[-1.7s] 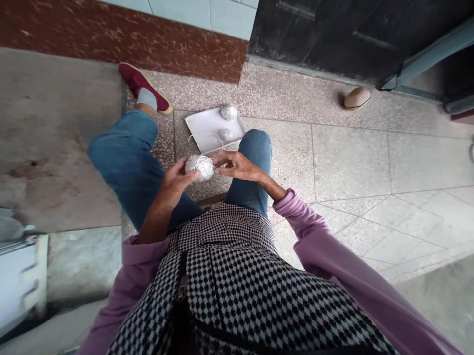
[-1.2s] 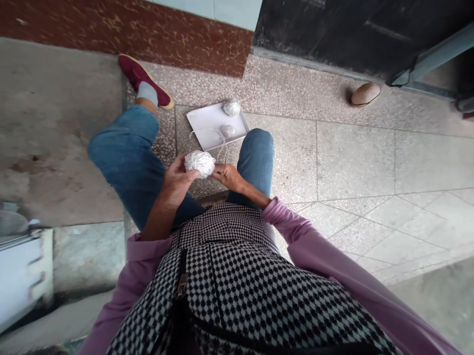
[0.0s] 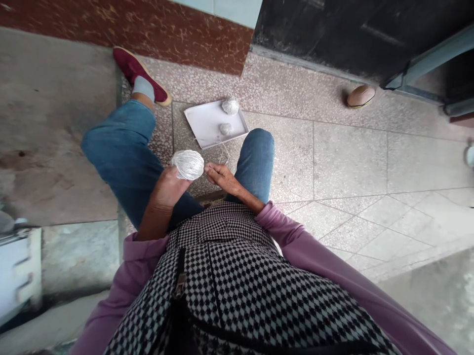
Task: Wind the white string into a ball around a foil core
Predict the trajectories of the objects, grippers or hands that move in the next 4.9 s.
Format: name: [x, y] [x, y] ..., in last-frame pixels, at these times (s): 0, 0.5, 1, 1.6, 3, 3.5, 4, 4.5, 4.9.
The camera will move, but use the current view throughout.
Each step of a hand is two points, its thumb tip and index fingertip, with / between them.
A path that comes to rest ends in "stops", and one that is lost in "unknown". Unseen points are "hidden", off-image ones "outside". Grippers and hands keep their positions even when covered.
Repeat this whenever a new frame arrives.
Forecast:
large white string ball: [188, 165] [172, 158] [159, 156] [155, 155] [94, 161] [145, 153] [155, 156] [165, 160] [163, 159]
left hand: [181, 163]/[188, 158] [164, 156]/[180, 145] [146, 157]/[152, 148] [142, 162]/[150, 155] [93, 145]/[106, 148] [128, 157]/[140, 156] [139, 160]/[149, 156] [149, 162]/[155, 160] [146, 162]/[156, 159]
right hand: [191, 161]/[205, 174] [194, 155]/[202, 174] [191, 164]/[209, 172] [186, 185]/[201, 193] [373, 92]/[375, 116] [183, 166]/[180, 161] [182, 155]/[190, 162] [178, 151]/[195, 160] [182, 153]/[195, 170]

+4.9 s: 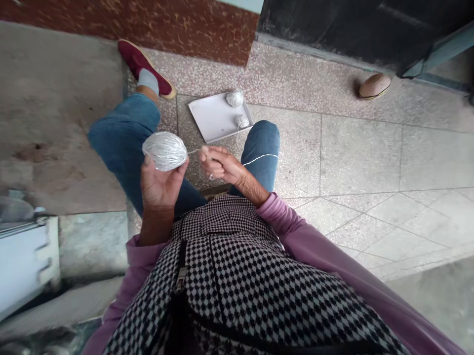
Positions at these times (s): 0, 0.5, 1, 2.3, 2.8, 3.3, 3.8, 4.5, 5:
large white string ball: [165, 151] [165, 150] [162, 150] [150, 138] [153, 140] [152, 142] [98, 149] [158, 135] [157, 143]
left hand: [149, 153]/[159, 151] [149, 153]/[160, 149] [146, 150]/[150, 143] [138, 137]/[140, 133] [141, 139]/[148, 143] [131, 142]/[145, 146] [76, 146]/[86, 146] [134, 126]/[149, 133] [147, 143]/[153, 148]

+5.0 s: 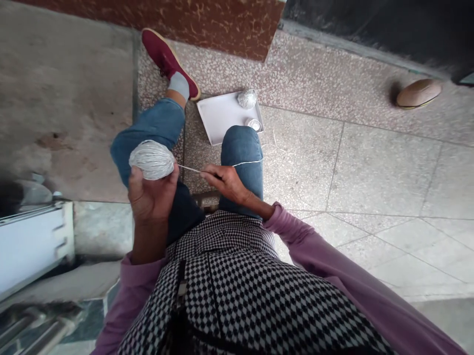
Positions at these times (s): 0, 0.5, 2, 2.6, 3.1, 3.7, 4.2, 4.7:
large white string ball: [153, 160] [95, 166] [184, 183] [181, 173] [182, 183] [193, 187] [138, 197] hidden
left hand: [139, 166]/[150, 161] [65, 166]/[88, 162] [183, 195]/[180, 169] [189, 181]/[173, 164] [180, 198]/[180, 167] [196, 197]/[194, 175] [109, 194]/[143, 165] unknown
right hand: [195, 176]/[199, 184] [291, 160]/[297, 171] [170, 156]/[202, 176] [169, 205]/[191, 203] [176, 172]/[201, 182] [177, 190]/[202, 190] [188, 189]/[204, 187] [272, 155]/[280, 165]

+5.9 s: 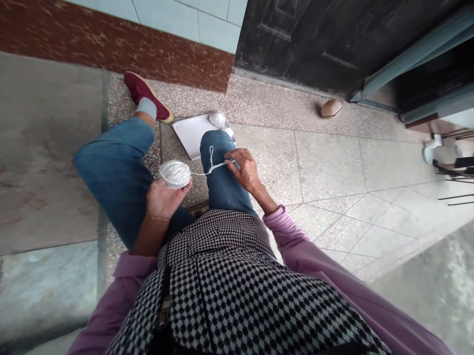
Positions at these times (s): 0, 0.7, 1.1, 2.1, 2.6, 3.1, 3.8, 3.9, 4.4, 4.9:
large white string ball: [175, 174] [180, 177] [163, 177] [90, 178] [74, 177] [58, 177] [128, 168] [138, 169] [192, 182] [192, 186]
right hand: [222, 162]/[220, 163] [224, 150]/[232, 157] [271, 133]/[276, 140] [163, 182]/[155, 186] [255, 161]/[261, 164] [288, 160]/[292, 160] [174, 211]/[178, 216] [176, 216]/[182, 221] [183, 162]/[202, 176] [185, 180]/[204, 186]

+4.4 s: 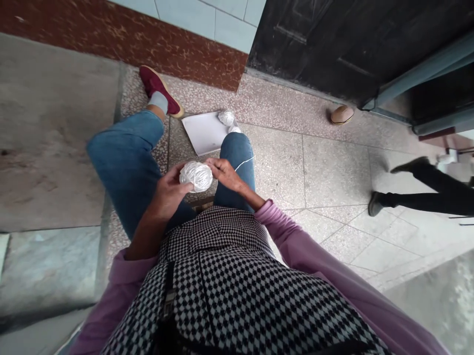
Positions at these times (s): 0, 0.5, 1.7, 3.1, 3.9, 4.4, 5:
large white string ball: [196, 177] [196, 181] [158, 177] [155, 168] [187, 189] [190, 190] [177, 185]
left hand: [193, 184]/[189, 166] [201, 189]/[194, 172] [135, 175]/[151, 164] [134, 168]/[157, 157] [194, 201]/[188, 184] [195, 203]/[189, 183] [166, 188]/[177, 172]
right hand: [189, 156]/[207, 172] [190, 174]/[208, 182] [196, 170]/[200, 174] [193, 166]/[203, 176] [196, 181]/[206, 191] [268, 150]/[274, 159] [207, 191]/[199, 183]

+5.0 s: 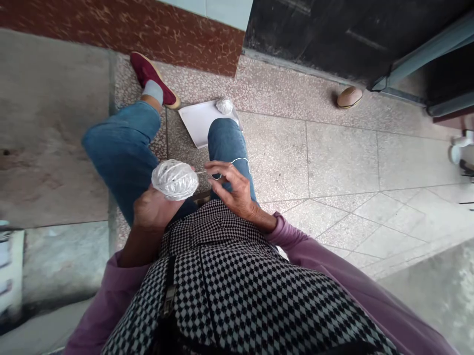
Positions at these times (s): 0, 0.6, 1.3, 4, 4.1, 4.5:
large white string ball: [175, 179] [173, 180] [167, 192] hidden [80, 160] [140, 155]
left hand: [163, 183]/[175, 165] [162, 185]/[168, 166] [150, 204]/[170, 173] unknown
right hand: [207, 184]/[197, 177] [202, 179]/[198, 174] [201, 181]/[193, 180] [308, 145]/[308, 148] [306, 142]/[305, 144] [209, 138]/[204, 133]

